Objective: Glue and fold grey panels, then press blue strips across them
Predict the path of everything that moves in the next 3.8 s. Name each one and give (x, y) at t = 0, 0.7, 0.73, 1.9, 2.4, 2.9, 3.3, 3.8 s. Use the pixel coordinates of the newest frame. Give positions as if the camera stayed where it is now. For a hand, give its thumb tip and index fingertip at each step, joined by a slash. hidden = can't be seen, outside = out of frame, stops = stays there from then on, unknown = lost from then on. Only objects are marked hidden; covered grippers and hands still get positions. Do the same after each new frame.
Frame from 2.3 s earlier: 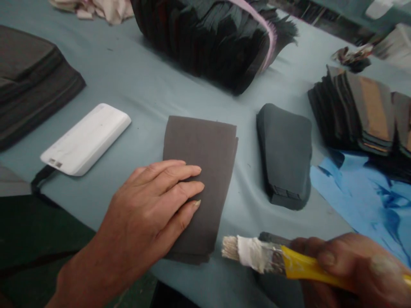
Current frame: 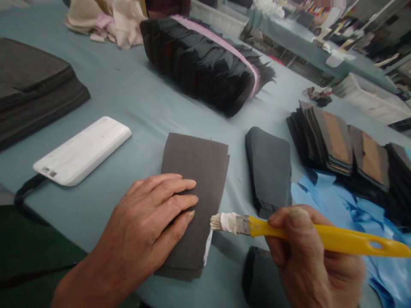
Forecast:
yellow-handled glue brush: (295, 233) (291, 186) (290, 184) (292, 122) (273, 184) outside (212, 296) (204, 265)
left hand: (186, 208)/(196, 204) (180, 213)/(196, 203) (180, 213)/(196, 203) (180, 212)/(194, 204) (170, 204)/(189, 197) (167, 209)/(182, 209) (162, 204)/(181, 204) (148, 196)/(175, 193)
right hand: (287, 206)/(268, 230) (276, 161)/(264, 190) (274, 158)/(264, 187) (286, 94)/(271, 126) unknown

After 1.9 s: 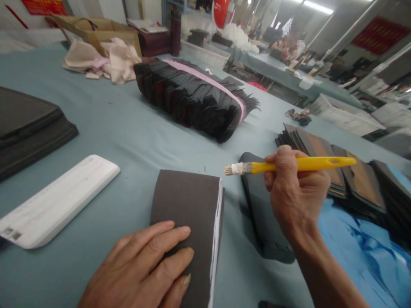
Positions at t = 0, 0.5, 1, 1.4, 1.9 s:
yellow-handled glue brush: (288, 165) (282, 253) hidden hidden hidden
left hand: (175, 272)/(192, 257) (163, 271)/(185, 257) (159, 276)/(178, 273) (153, 268)/(176, 266) (136, 260)/(168, 254)

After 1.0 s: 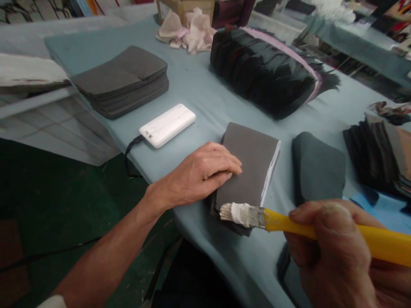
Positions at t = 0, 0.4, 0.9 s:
yellow-handled glue brush: (315, 229) (294, 217) (292, 193)
left hand: (231, 172)/(244, 176) (227, 168)/(242, 172) (220, 158)/(241, 161)
right hand: (308, 194)/(292, 220) (284, 186)/(271, 213) (271, 163)/(264, 191)

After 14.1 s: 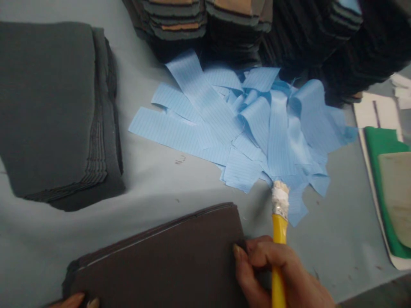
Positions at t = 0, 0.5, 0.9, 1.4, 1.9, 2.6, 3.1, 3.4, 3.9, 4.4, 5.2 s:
yellow-handled glue brush: (279, 252) (277, 261) (294, 262) (257, 263) (258, 247) (262, 251) (216, 263) (210, 250) (263, 240) outside (216, 259)
brownish-grey tapered fabric panel: (164, 272) (165, 279) (173, 279) (173, 289) (171, 294) (172, 280) (171, 279) (174, 273) (182, 267) (176, 294) (176, 287)
right hand: (241, 247)/(252, 266) (241, 245)/(253, 265) (244, 259)/(252, 264) (239, 280)/(222, 273) (240, 265)/(223, 269) (238, 259)/(225, 267) outside/(181, 288) outside/(178, 287) (217, 299)/(231, 258) outside (171, 298)/(181, 273)

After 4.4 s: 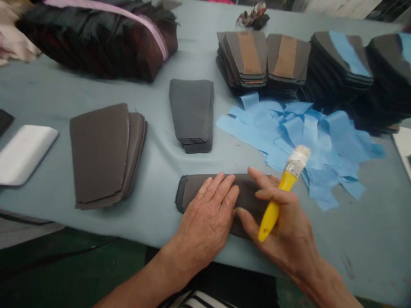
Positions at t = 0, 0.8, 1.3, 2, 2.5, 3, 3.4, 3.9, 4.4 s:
yellow-handled glue brush: (283, 190) (263, 185) (263, 184) (244, 204) (225, 198) (226, 189) (225, 190) (227, 195) (259, 187)
left hand: (232, 207)/(239, 188) (230, 209)/(219, 177) (237, 232)/(230, 205) (256, 254)/(244, 211) (259, 253)/(252, 210) (258, 253)/(252, 211) (256, 250)/(251, 209) (257, 249)/(253, 210) (261, 253)/(247, 209)
right hand: (244, 208)/(254, 200) (232, 202)/(237, 194) (240, 200)/(237, 194) (250, 193)/(229, 200) (213, 184)/(211, 202) (211, 177)/(209, 192) (212, 173)/(210, 192) (211, 182)/(209, 197) (254, 167)/(241, 182)

